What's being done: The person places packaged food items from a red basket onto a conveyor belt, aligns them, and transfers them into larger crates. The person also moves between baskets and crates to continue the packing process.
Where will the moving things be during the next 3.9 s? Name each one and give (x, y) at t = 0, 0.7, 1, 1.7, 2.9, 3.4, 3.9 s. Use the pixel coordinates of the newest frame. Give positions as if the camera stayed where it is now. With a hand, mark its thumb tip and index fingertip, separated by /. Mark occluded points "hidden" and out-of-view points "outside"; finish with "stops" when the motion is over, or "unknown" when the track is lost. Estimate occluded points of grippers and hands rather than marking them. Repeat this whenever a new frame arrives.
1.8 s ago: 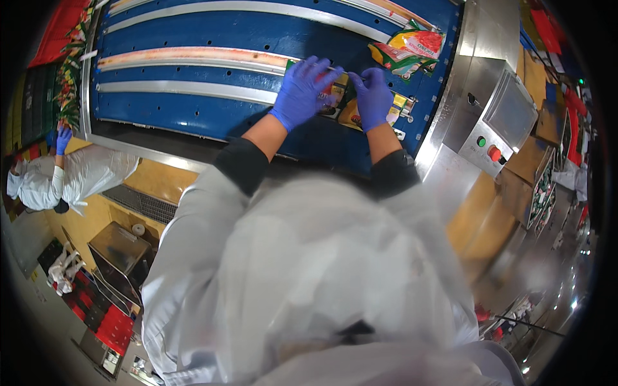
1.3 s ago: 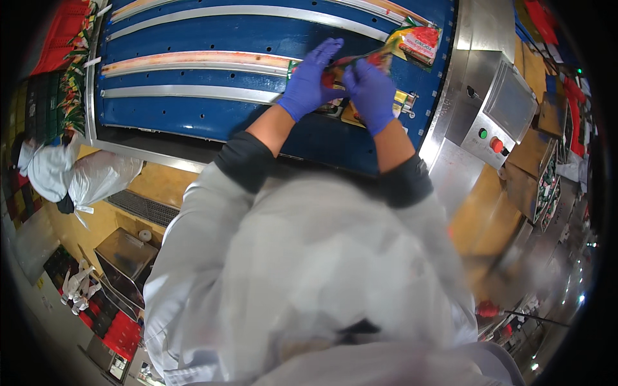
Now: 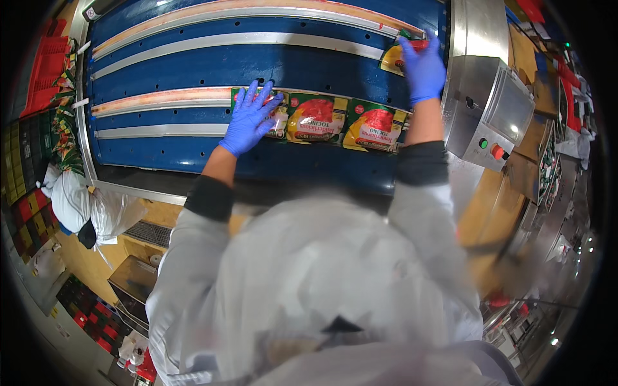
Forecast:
green and red tocino packet: (404, 54) (356, 60) (342, 66) (361, 25) (383, 69) stops
bright red perforated basket: (453, 236) (453, 236) (453, 236) (453, 236) (432, 283) (471, 342) outside
left hand: (273, 116)/(277, 99) (349, 83)/(345, 66) (327, 55)/(320, 45) (346, 30)/(360, 15) (395, 199)/(405, 198) (448, 241)/(452, 242) (437, 239)/(439, 241)
right hand: (393, 40)/(420, 33) (372, 78)/(391, 56) (375, 61)/(372, 57) (374, 20)/(381, 18) (438, 280)/(438, 282) (489, 378)/(490, 374) outside

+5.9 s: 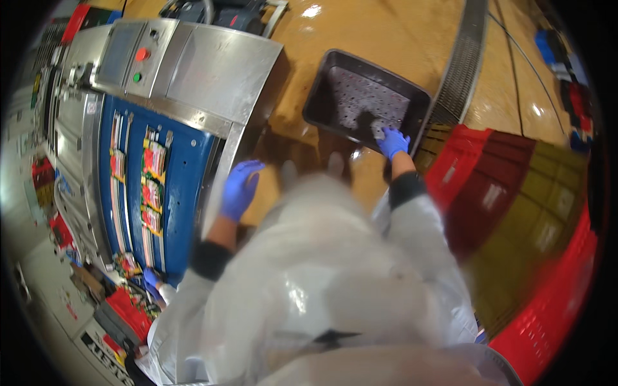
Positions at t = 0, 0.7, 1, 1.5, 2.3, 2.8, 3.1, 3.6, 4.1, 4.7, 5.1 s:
black plastic crate: (367, 102) (358, 107) (347, 125) (324, 167) (310, 180) (310, 196) (303, 212) (292, 232) (282, 270) (283, 307) (276, 329)
bright red plastic crate: hidden (330, 131) (319, 146) (298, 170) (303, 202) (305, 208) (290, 207) (285, 221) (280, 249) (275, 279) (272, 297)
left hand: (257, 174)/(261, 166) (266, 226)/(268, 219) (262, 258)/(262, 252) (278, 290)/(278, 286) (299, 310)/(301, 308) (285, 330)/(288, 329) (287, 330)/(290, 329) (272, 333)/(272, 331) (240, 336)/(241, 333) (228, 331)/(228, 328) (219, 336)/(219, 334)
right hand: (386, 138)/(392, 129) (371, 148)/(375, 143) (352, 154)/(356, 150) (319, 176)/(319, 170) (311, 191)/(313, 179) (319, 210)/(321, 193) (321, 226)/(318, 210) (320, 240)/(319, 226) (310, 270)/(310, 254) (300, 292)/(302, 279) (287, 304)/(290, 292)

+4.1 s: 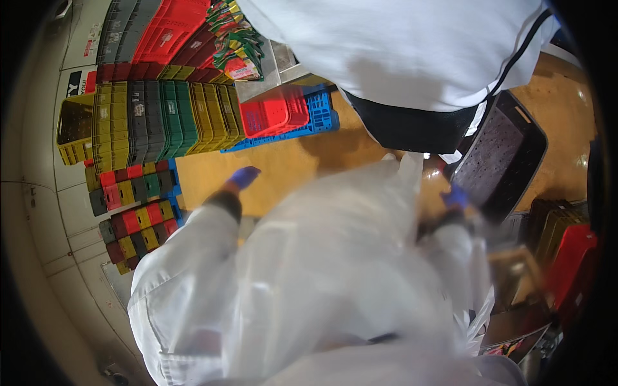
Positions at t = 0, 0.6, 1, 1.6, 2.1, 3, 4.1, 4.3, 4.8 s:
black plastic crate: (497, 156) (457, 192) (406, 212) (351, 211) (175, 199) stops
bright red plastic crate: (460, 140) (426, 156) (399, 168) (357, 177) (351, 180) stops
left hand: (254, 176)/(258, 173) (239, 156)/(243, 152) (214, 151)/(217, 149) (205, 185)/(207, 180) (175, 182)/(171, 180) (148, 156)/(141, 148) (154, 156)/(151, 135) (157, 145)/(157, 130) (157, 139)/(159, 133)
right hand: (439, 195)/(452, 181) (398, 204)/(415, 195) (365, 200)/(385, 193) (335, 200)/(355, 196) (250, 143)/(253, 129) (149, 128)/(145, 115) (170, 150)/(167, 153) (140, 171)/(134, 179) (98, 117)/(92, 117)

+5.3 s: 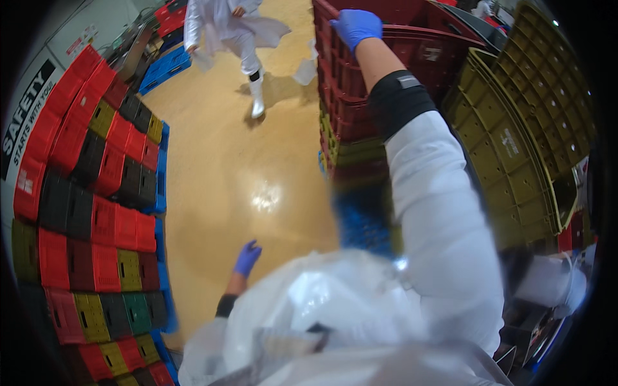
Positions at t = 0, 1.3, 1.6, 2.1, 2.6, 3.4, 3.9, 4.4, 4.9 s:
maroon crate with packets: (396, 46) (388, 122) (388, 128) (390, 157) (408, 173) (415, 171) (438, 218) (466, 252) (475, 246)
white sheet: (305, 71) (320, 156) (330, 160) (335, 193) (370, 241) (360, 238) (253, 83) (375, 63) (454, 100)
left hand: (260, 248)/(256, 241) (308, 112)/(316, 109) (311, 119)/(313, 114) (313, 166)/(303, 154) (359, 235)/(334, 204) (337, 232)/(333, 212) (243, 79)/(266, 67) (378, 99)/(390, 106) (455, 112)/(453, 130)
right hand: (331, 24)/(343, 22) (478, 111)/(473, 84) (435, 87)/(454, 92) (473, 123)/(489, 124) (522, 221)/(529, 211) (511, 195)/(503, 189) (544, 313)/(541, 291) (511, 350)/(507, 341) (496, 361)/(494, 352)

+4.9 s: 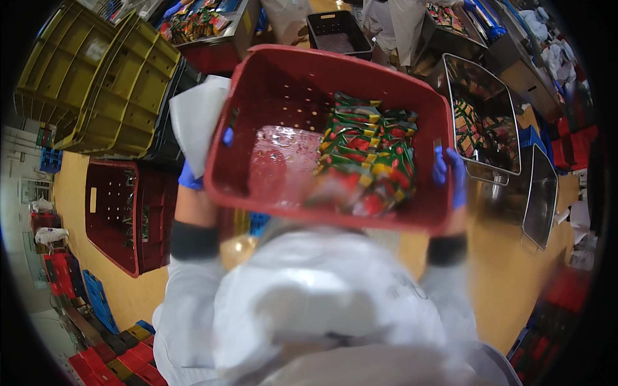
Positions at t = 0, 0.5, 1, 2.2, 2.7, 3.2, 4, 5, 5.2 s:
maroon crate with packets: (330, 138) (334, 108) (337, 40) (324, 20) (328, 63) (339, 108) (341, 84) stops
maroon crate with packets: (126, 214) (126, 214) (126, 214) (126, 214) (126, 214) (126, 214) (97, 252) (242, 245) (336, 224)
white sheet: (198, 118) (278, 74) (305, 13) (278, 99) (251, 148) (250, 213) (146, 294) (116, 248) (181, 192)
left hand: (208, 129)/(223, 129) (270, 79)/(280, 91) (296, 5)/(294, 13) (263, 101)/(264, 104) (238, 155)/(239, 155) (235, 226)/(228, 207) (148, 310)/(142, 305) (127, 274)/(135, 261) (181, 221)/(194, 215)
right hand: (449, 150)/(438, 148) (421, 155)/(420, 156) (392, 84)/(391, 84) (343, 54)/(342, 54) (345, 111)/(345, 111) (360, 159)/(360, 158) (112, 253)/(124, 247) (405, 248)/(391, 244) (461, 252)/(453, 247)

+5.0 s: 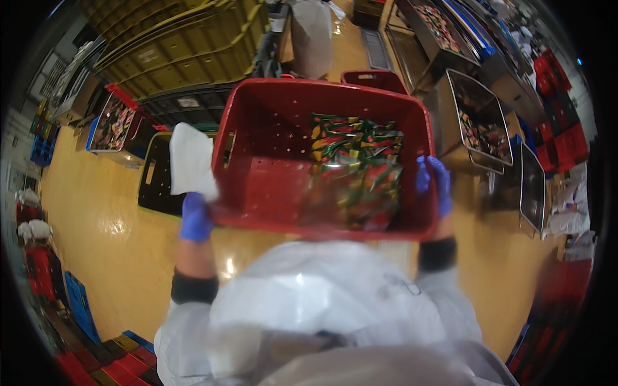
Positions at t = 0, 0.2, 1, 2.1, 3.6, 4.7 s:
maroon crate with packets: (323, 159) (387, 154) (407, 108) (392, 117) stops
olive green crate with packets: (166, 174) (166, 174) (166, 174) (196, 177) (466, 128) (464, 15)
white sheet: (192, 161) (280, 119) (355, 151) (177, 233) (358, 22) (417, 65)
left hand: (196, 187)/(204, 180) (275, 139)/(282, 141) (336, 158)/(335, 149) (183, 259)/(175, 249) (342, 2)/(345, 15) (409, 63)/(407, 58)
right hand: (431, 159)/(422, 159) (466, 184)/(460, 181) (436, 147)/(432, 150) (231, 174)/(230, 178) (519, 177)/(516, 167) (464, 87)/(461, 89)

